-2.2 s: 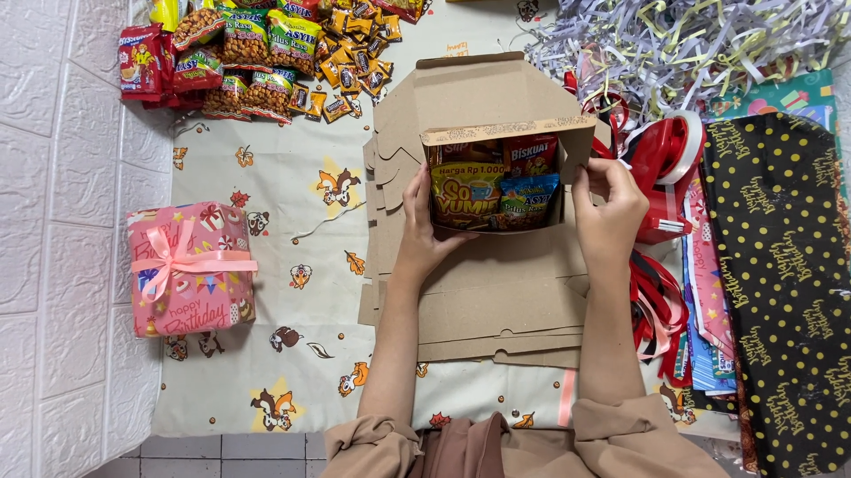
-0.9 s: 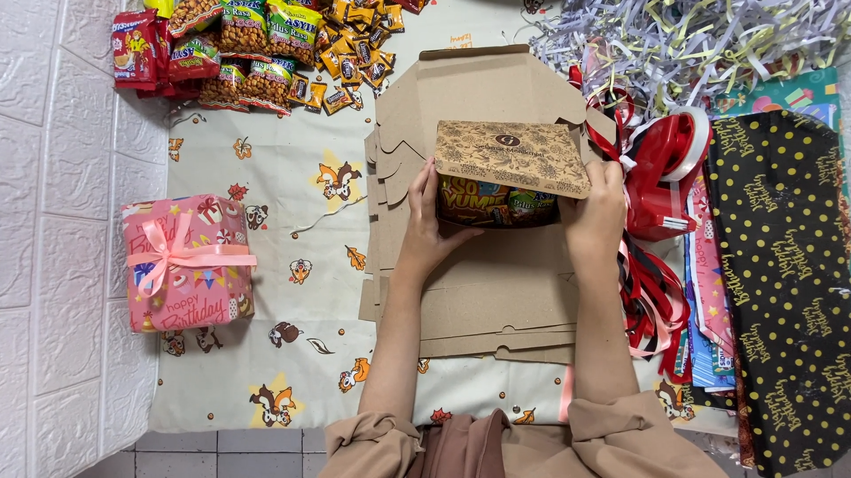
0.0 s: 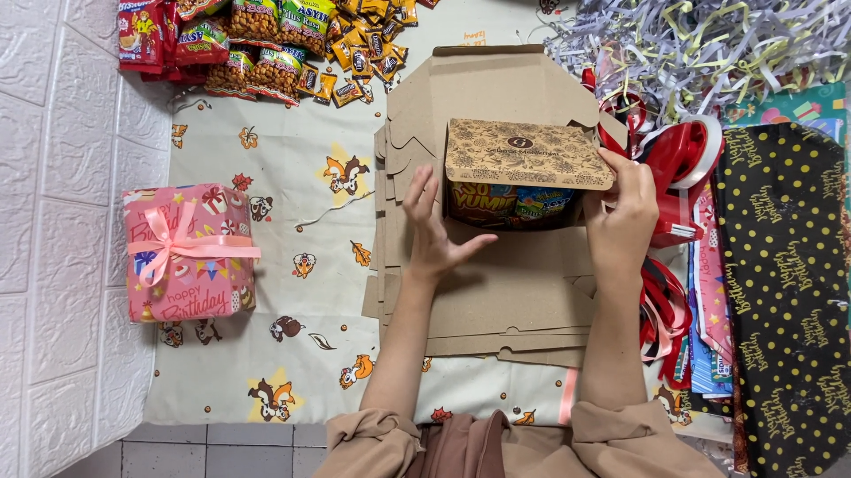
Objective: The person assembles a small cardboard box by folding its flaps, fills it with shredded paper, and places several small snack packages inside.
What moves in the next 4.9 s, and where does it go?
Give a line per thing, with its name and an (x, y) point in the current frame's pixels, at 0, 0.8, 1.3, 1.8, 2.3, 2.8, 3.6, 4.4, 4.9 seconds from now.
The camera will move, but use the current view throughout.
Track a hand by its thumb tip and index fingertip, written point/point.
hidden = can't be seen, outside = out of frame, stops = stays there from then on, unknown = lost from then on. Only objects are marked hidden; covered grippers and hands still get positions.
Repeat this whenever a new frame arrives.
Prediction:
left hand: (495, 239)/(444, 186) (563, 223)/(568, 197) (563, 224)/(566, 200) (560, 234)/(555, 207) (579, 239)/(584, 201) (572, 244)/(571, 216) (457, 224)/(450, 207) (435, 200)/(435, 172) (435, 199)/(436, 170)
right hand: (597, 185)/(600, 150) (598, 184)/(604, 145) (585, 199)/(599, 170) (601, 189)/(604, 162) (594, 193)/(601, 165) (582, 195)/(598, 177) (632, 215)/(649, 157) (464, 175)/(455, 183) (451, 189)/(456, 183)

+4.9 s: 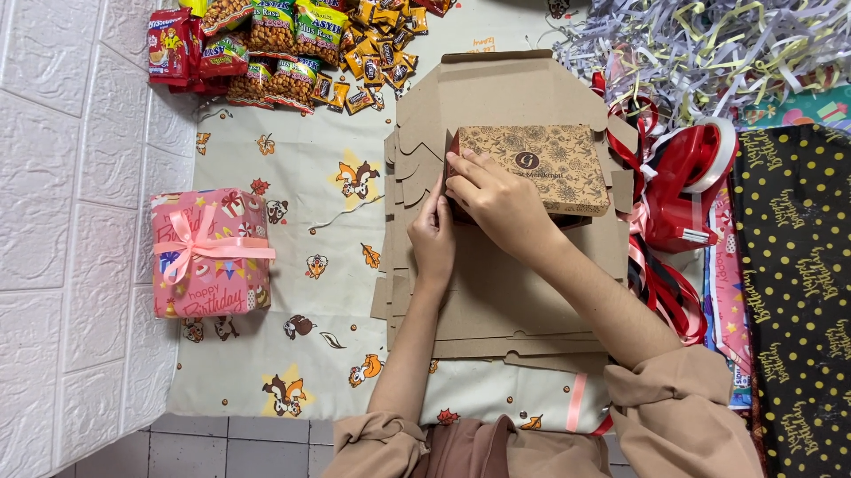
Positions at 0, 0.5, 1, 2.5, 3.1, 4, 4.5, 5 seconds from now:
small patterned cardboard box: (527, 173) (526, 172) (527, 174) (531, 174) (526, 174) (531, 171) (533, 173) (524, 196)
left hand: (439, 199)/(440, 171) (446, 204)/(447, 179) (444, 202)/(447, 175) (445, 201)/(446, 174) (446, 205)/(450, 184) (500, 237)/(464, 177) (500, 229)/(478, 184) (497, 249)/(470, 204)
right hand: (455, 189)/(460, 184) (456, 206)/(450, 184) (461, 195)/(457, 182) (456, 194)/(458, 190) (446, 228)/(444, 189) (489, 214)/(478, 205) (542, 215)/(529, 199) (578, 245)/(581, 229)

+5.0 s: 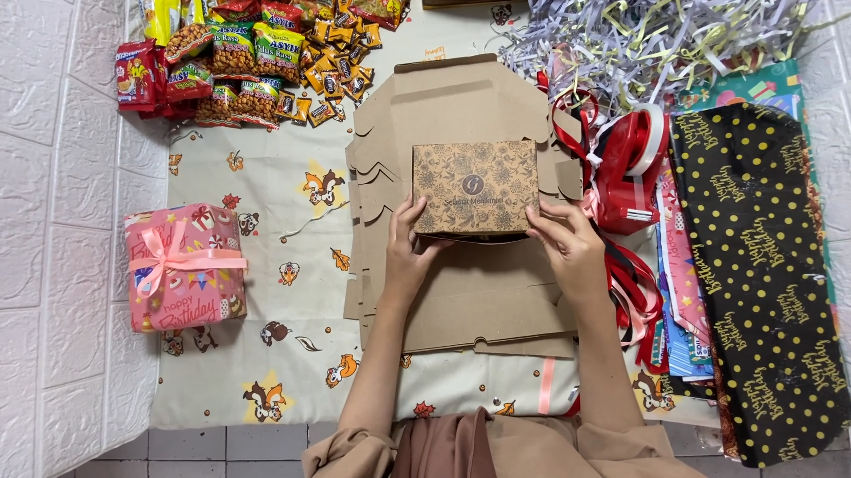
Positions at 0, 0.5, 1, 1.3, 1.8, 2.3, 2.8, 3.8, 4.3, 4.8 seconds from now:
left hand: (454, 242)/(425, 201) (463, 247)/(426, 207) (466, 243)/(445, 207) (466, 235)/(451, 201) (455, 232)/(448, 227) (465, 235)/(452, 233) (460, 234)/(449, 226) (459, 235)/(447, 235) (459, 234)/(452, 232) (457, 232)/(447, 218)
right hand: (526, 231)/(526, 215) (527, 234)/(533, 236) (503, 244)/(504, 203) (501, 228)/(503, 196) stops

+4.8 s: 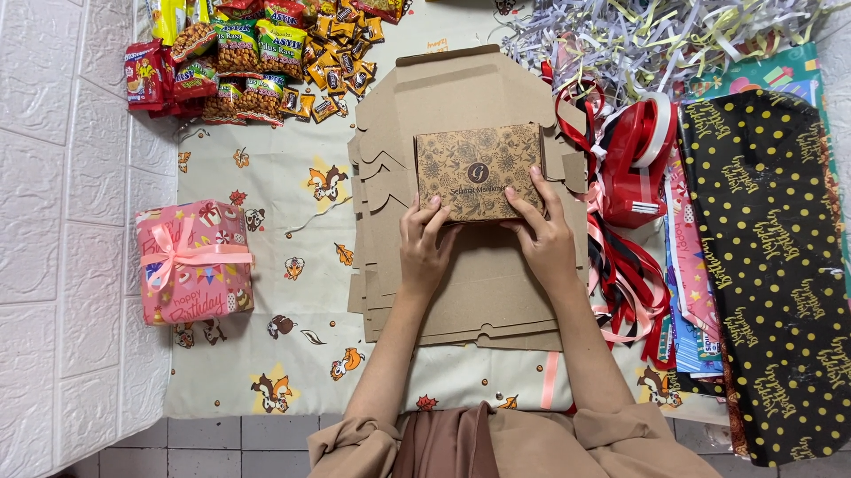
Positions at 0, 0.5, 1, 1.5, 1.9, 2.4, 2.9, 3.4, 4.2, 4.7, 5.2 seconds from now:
piece of clear tape: hidden hidden hidden hidden hidden (644, 189) (642, 217) (638, 221) (631, 223) (524, 229) (478, 223)
right hand: (503, 221)/(506, 192) (502, 220)/(510, 189) (504, 219)/(562, 170) (523, 226)/(547, 178) (665, 188)/(669, 180) (646, 183)/(647, 189) (644, 214)/(640, 220) (641, 219)/(632, 227) (626, 227)/(639, 210) (525, 232)/(529, 229) (480, 224)/(482, 222)

